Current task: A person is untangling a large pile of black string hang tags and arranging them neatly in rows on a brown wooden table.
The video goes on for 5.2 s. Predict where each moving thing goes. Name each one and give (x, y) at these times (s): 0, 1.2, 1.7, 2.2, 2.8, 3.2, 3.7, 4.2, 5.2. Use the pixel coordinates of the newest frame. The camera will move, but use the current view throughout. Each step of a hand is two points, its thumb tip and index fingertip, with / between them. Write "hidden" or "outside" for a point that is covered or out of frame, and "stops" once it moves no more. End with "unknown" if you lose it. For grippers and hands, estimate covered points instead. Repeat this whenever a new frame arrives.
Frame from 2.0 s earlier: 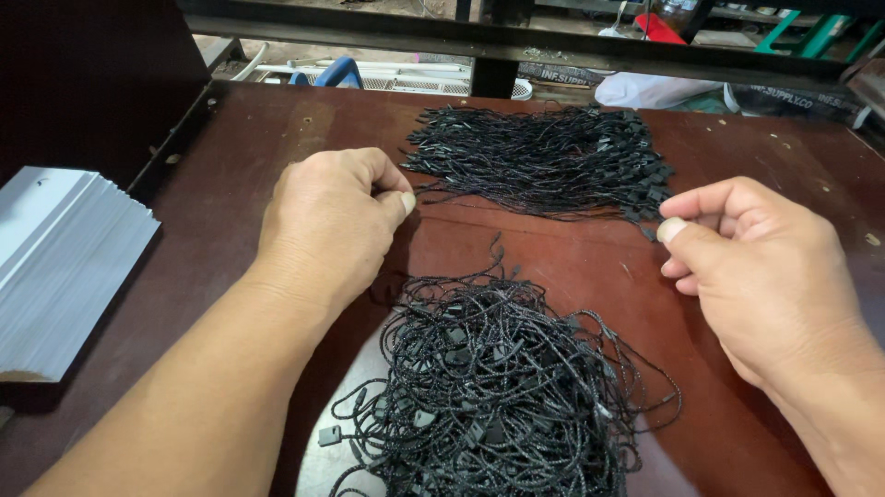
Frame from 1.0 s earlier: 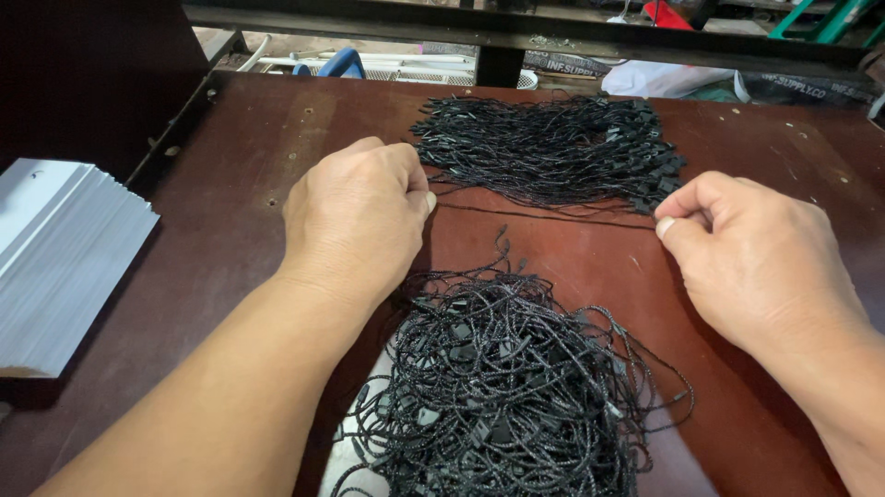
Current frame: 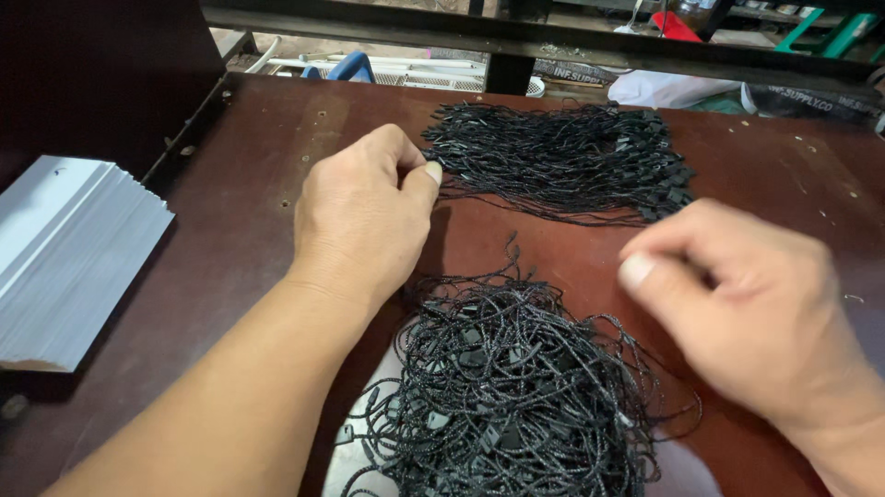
black string hang tag: hidden (654, 281) (652, 268) (649, 271) (618, 180) (564, 198) (559, 215) (551, 221) (558, 215)
left hand: (430, 167)/(420, 188) (658, 308)/(635, 280) (648, 293)/(638, 287) (631, 308)/(667, 287) (530, 162)/(582, 148) (444, 170)/(432, 206) (429, 194)/(430, 212) (432, 196)/(430, 207) (419, 161)/(425, 164)
right hand: (638, 266)/(633, 269) (656, 257)/(682, 249) (667, 254)/(673, 223) (673, 226)/(698, 218) (684, 218)/(699, 218) (688, 213)/(694, 218) (690, 222)/(686, 228) (669, 234)/(656, 253) (707, 215)/(696, 219)

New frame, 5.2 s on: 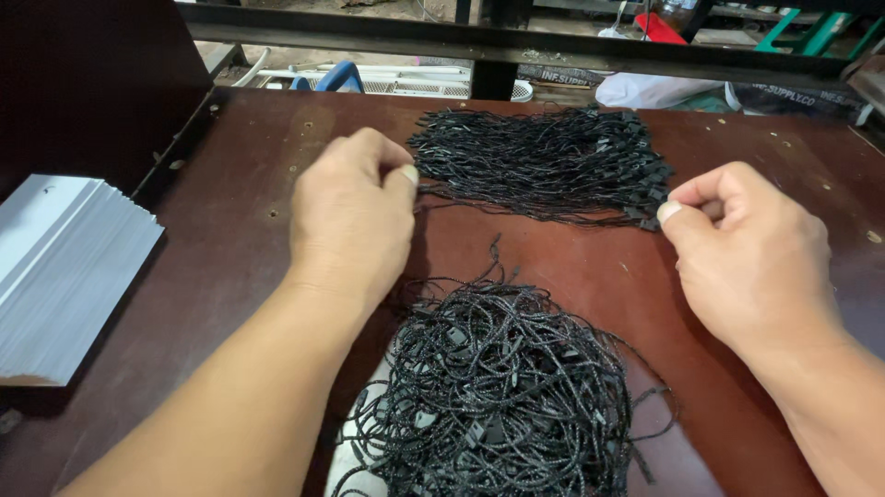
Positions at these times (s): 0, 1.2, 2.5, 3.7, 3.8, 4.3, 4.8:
left hand: (401, 169)/(408, 172) (530, 279)/(517, 289) (571, 314)/(571, 317) (572, 308)/(575, 290) (569, 307)/(580, 285) (597, 307)/(583, 290) (602, 313)/(604, 309)
right hand: (682, 212)/(673, 216) (595, 312)/(615, 330) (594, 307)/(581, 258) (593, 301)/(600, 265) (602, 286)/(597, 251) (614, 273)/(615, 268) (611, 279)/(633, 245)

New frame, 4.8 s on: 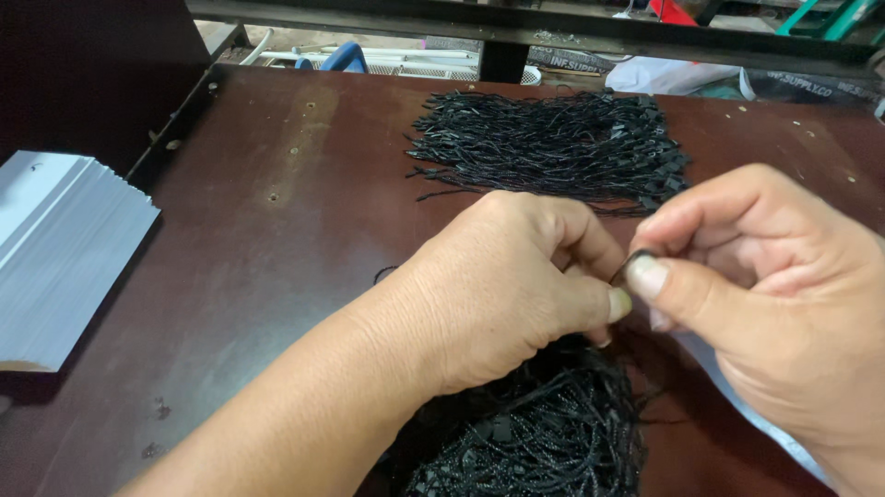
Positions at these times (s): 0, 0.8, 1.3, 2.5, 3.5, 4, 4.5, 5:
black string hang tag: (617, 276) (628, 214) (559, 209) (553, 202) hidden hidden hidden hidden
left hand: (621, 307)/(623, 303) (552, 212)/(527, 234) (419, 197)/(424, 211) (409, 172)/(411, 171) (422, 148)/(435, 156) (531, 253)/(507, 266) (535, 241)/(519, 254) (553, 245)/(539, 260)
right hand: (629, 272)/(655, 236) (722, 201)/(723, 189) (695, 221)/(692, 221) (708, 207)/(685, 201) (671, 213)/(651, 201) (612, 373)/(626, 370) (615, 309)/(585, 300) (602, 321)/(587, 319)

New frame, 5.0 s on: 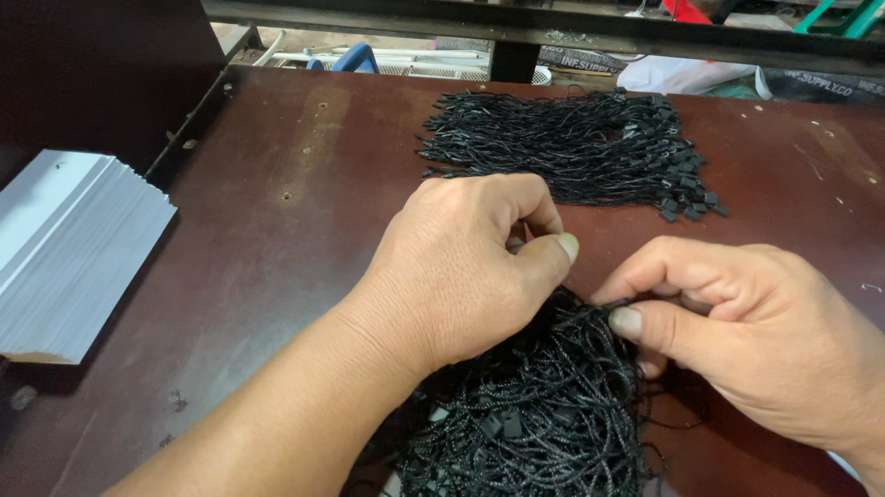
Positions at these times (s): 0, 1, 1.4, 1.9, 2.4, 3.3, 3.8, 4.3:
black string hang tag: (599, 312) (630, 277) (640, 279) (623, 289) (643, 274) (595, 191) (609, 241) (587, 198)
left hand: (563, 244)/(549, 259) (635, 291)/(615, 284) (628, 269)/(602, 292) (616, 278)/(598, 301) (642, 302)/(618, 323) (491, 174)/(481, 202) (560, 240)/(561, 267) (470, 179)/(454, 215)
right hand: (612, 321)/(596, 319) (640, 272)/(645, 254) (654, 277)/(643, 268) (620, 287)/(639, 283) (669, 226)/(678, 208) (726, 200)/(708, 210) (689, 224)/(663, 223) (722, 205)/(716, 195)

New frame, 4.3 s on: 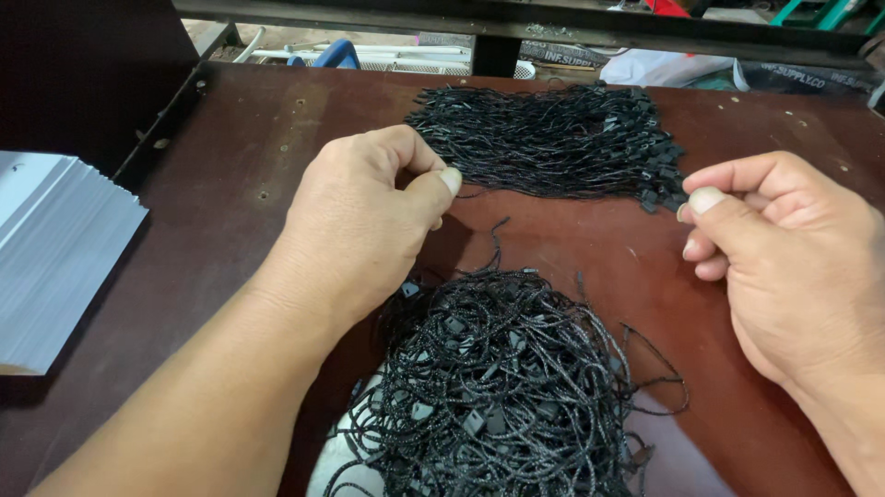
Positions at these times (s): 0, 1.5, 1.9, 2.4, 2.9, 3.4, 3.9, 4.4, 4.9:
black string hang tag: (683, 389) (683, 389) (683, 389) (683, 389) (650, 335) (635, 256) (595, 230) (593, 227) hidden
left hand: (449, 173)/(434, 211) (435, 178)/(427, 185) (503, 206)/(491, 211) (476, 202)/(470, 209) (508, 208)/(511, 219) (591, 280)/(570, 299) (568, 217)/(556, 245) (558, 208)/(547, 229) (558, 201)/(545, 233)
right hand: (700, 195)/(693, 185) (689, 191)/(680, 204) (637, 244)/(615, 237) (641, 245)/(618, 230) (588, 305)/(571, 311) (630, 237)/(634, 220) (650, 241)/(621, 195) (616, 251)/(564, 258) (602, 308)/(593, 305)

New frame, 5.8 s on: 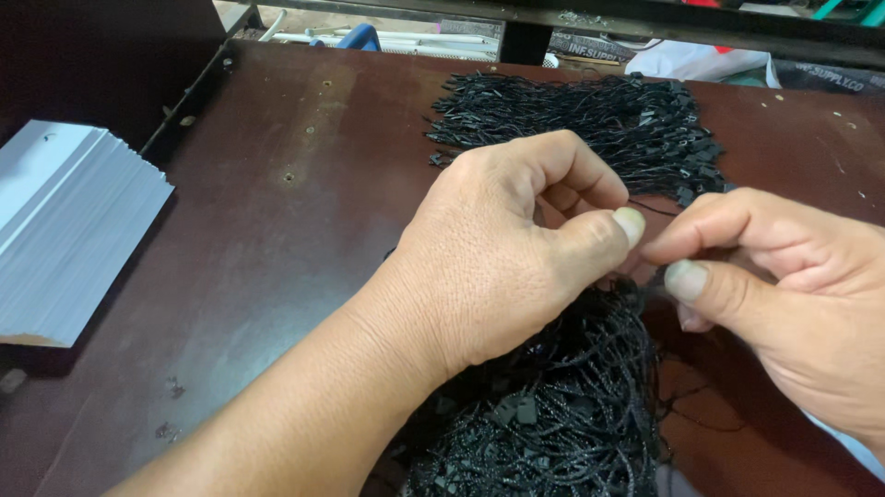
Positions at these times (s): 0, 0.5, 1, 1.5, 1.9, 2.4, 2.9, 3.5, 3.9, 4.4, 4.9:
black string hang tag: hidden hidden hidden hidden hidden hidden hidden hidden (636, 346) (676, 280) (681, 271)
left hand: (630, 223)/(626, 232) (596, 259)/(597, 273) (595, 258)/(591, 271) (587, 259)/(590, 271) (589, 257)/(592, 269) (586, 256)/(593, 268) (583, 253)/(591, 269) (585, 256)/(591, 268) (584, 255)/(590, 267) (587, 258)/(591, 268) (589, 253)/(597, 263)
right hand: (663, 274)/(650, 248) (650, 351)/(667, 356) (649, 315)/(669, 323) (654, 345)/(639, 332) (663, 291)/(647, 322) (644, 326)/(656, 332) (644, 339)/(632, 317) (651, 345)/(669, 350) (645, 347)/(645, 347) (676, 277)/(643, 269) (688, 248)/(675, 251)

